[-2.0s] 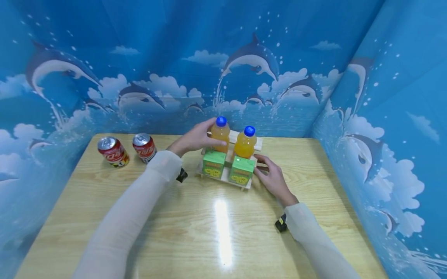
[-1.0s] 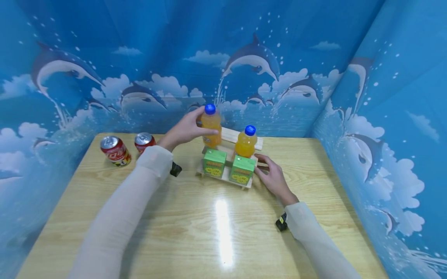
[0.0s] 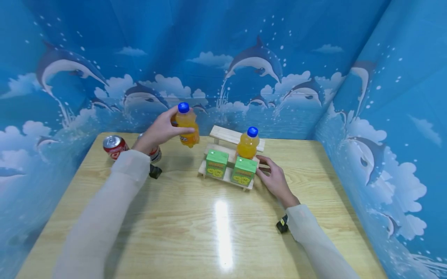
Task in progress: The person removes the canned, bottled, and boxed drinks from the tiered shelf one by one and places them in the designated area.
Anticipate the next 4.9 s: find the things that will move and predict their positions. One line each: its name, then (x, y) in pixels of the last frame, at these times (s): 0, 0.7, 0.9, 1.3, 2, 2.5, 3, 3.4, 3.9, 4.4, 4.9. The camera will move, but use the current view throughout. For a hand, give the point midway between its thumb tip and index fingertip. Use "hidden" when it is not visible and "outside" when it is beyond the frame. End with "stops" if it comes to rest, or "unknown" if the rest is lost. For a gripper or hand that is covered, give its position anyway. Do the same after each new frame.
orange soda bottle with blue cap: (187, 126) (168, 127) (162, 126) (150, 128) (134, 134) (120, 141) (114, 149) (113, 156) (111, 164) (113, 167) (114, 168)
left hand: (192, 119) (171, 119) (166, 119) (154, 119) (138, 122) (126, 131) (120, 140) (114, 148) (111, 154) (115, 159) (116, 162)

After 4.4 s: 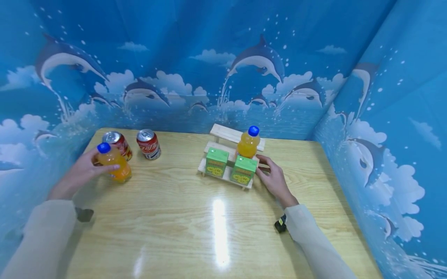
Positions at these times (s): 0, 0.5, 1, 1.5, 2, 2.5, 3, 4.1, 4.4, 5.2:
left hand: (115, 156) (115, 158) (114, 158) (112, 151) (110, 143) (118, 134) (131, 127) (182, 127) (195, 127) (222, 131)

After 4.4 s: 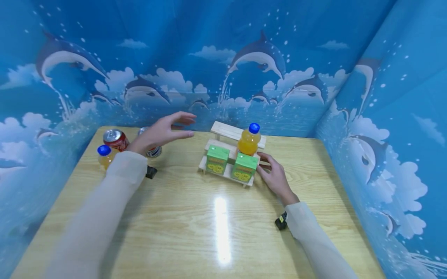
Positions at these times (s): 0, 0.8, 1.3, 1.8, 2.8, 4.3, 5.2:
orange soda bottle with blue cap: (249, 140) (249, 140) (249, 140) (249, 140) (249, 139) (233, 126) (206, 121)
left hand: (195, 125) (222, 129) (236, 131) (250, 135) (255, 136) (238, 118) (210, 113)

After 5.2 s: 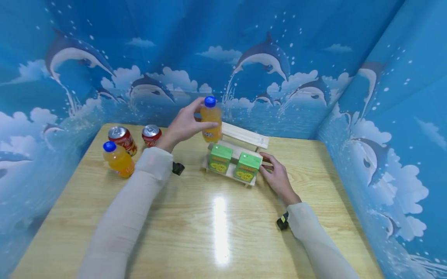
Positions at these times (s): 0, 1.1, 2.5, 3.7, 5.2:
orange soda bottle with blue cap: (211, 120) (191, 126) (174, 138) (156, 151) (153, 153)
left hand: (215, 112) (195, 118) (177, 129) (155, 139) (153, 145)

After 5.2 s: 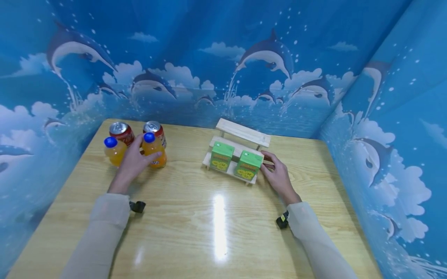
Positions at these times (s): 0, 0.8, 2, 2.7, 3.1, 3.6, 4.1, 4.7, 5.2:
green drink carton: (222, 157) (222, 157) (222, 157) (222, 157) (222, 157) (221, 157) (219, 157) (208, 156) (197, 157)
left hand: (154, 141) (157, 131) (187, 125) (218, 146) (225, 150) (226, 151) (223, 151) (211, 149) (199, 150)

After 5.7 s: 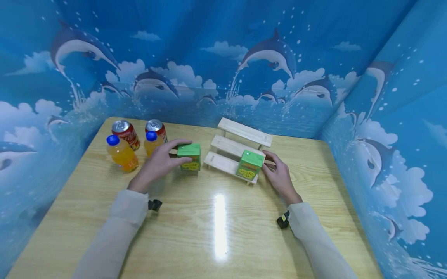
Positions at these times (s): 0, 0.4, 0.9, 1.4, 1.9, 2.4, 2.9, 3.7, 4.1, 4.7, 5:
green drink carton: (189, 157) (182, 159) (175, 163) (167, 167) (158, 170) (148, 174) (143, 176) (140, 178) stops
left hand: (192, 150) (184, 151) (177, 155) (169, 159) (158, 162) (149, 165) (144, 168) (141, 167) (143, 161) (161, 156) (175, 154)

